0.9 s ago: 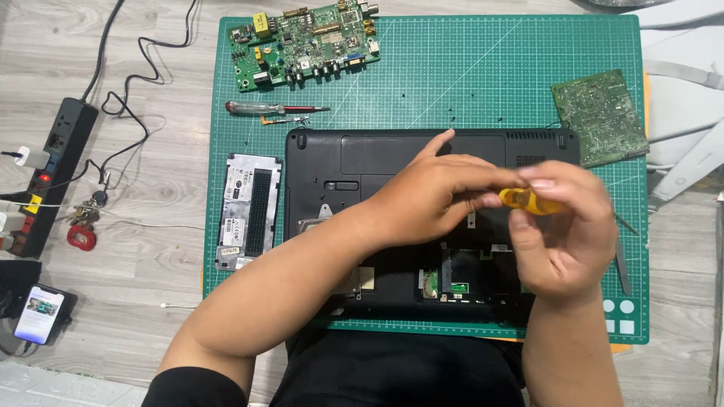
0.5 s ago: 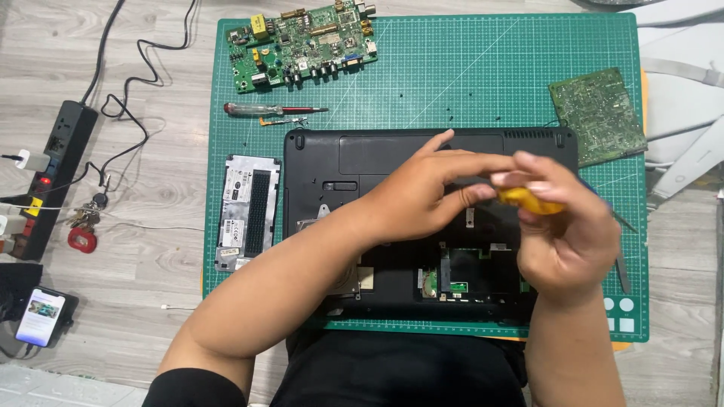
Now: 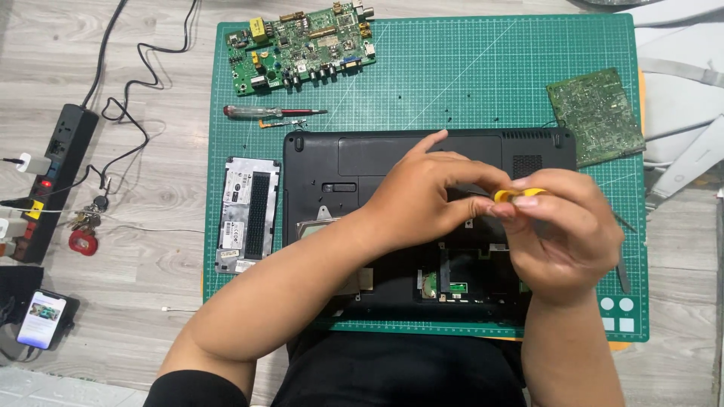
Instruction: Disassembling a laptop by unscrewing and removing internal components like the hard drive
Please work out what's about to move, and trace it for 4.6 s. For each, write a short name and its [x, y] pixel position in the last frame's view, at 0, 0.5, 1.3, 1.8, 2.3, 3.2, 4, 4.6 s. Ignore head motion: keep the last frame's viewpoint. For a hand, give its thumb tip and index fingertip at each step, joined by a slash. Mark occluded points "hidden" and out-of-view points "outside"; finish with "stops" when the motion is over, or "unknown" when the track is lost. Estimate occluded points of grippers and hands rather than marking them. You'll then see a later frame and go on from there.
yellow-handled screwdriver: [511, 197] [511, 197] [530, 194] [534, 184] [549, 192] [526, 196] [528, 213] [529, 225]
left hand: [494, 207]/[508, 186] [490, 201]/[504, 190] [467, 260]/[472, 168] [482, 263]/[469, 161] [452, 260]/[469, 180] [452, 260]/[478, 172] [484, 247]/[493, 240] [490, 235]/[490, 220]
right hand: [503, 202]/[527, 204] [509, 196]/[521, 197] [508, 189]/[551, 178] [506, 179]/[557, 162] [536, 191]/[580, 153] [516, 197]/[546, 171] [501, 189]/[497, 238] [492, 197]/[525, 221]

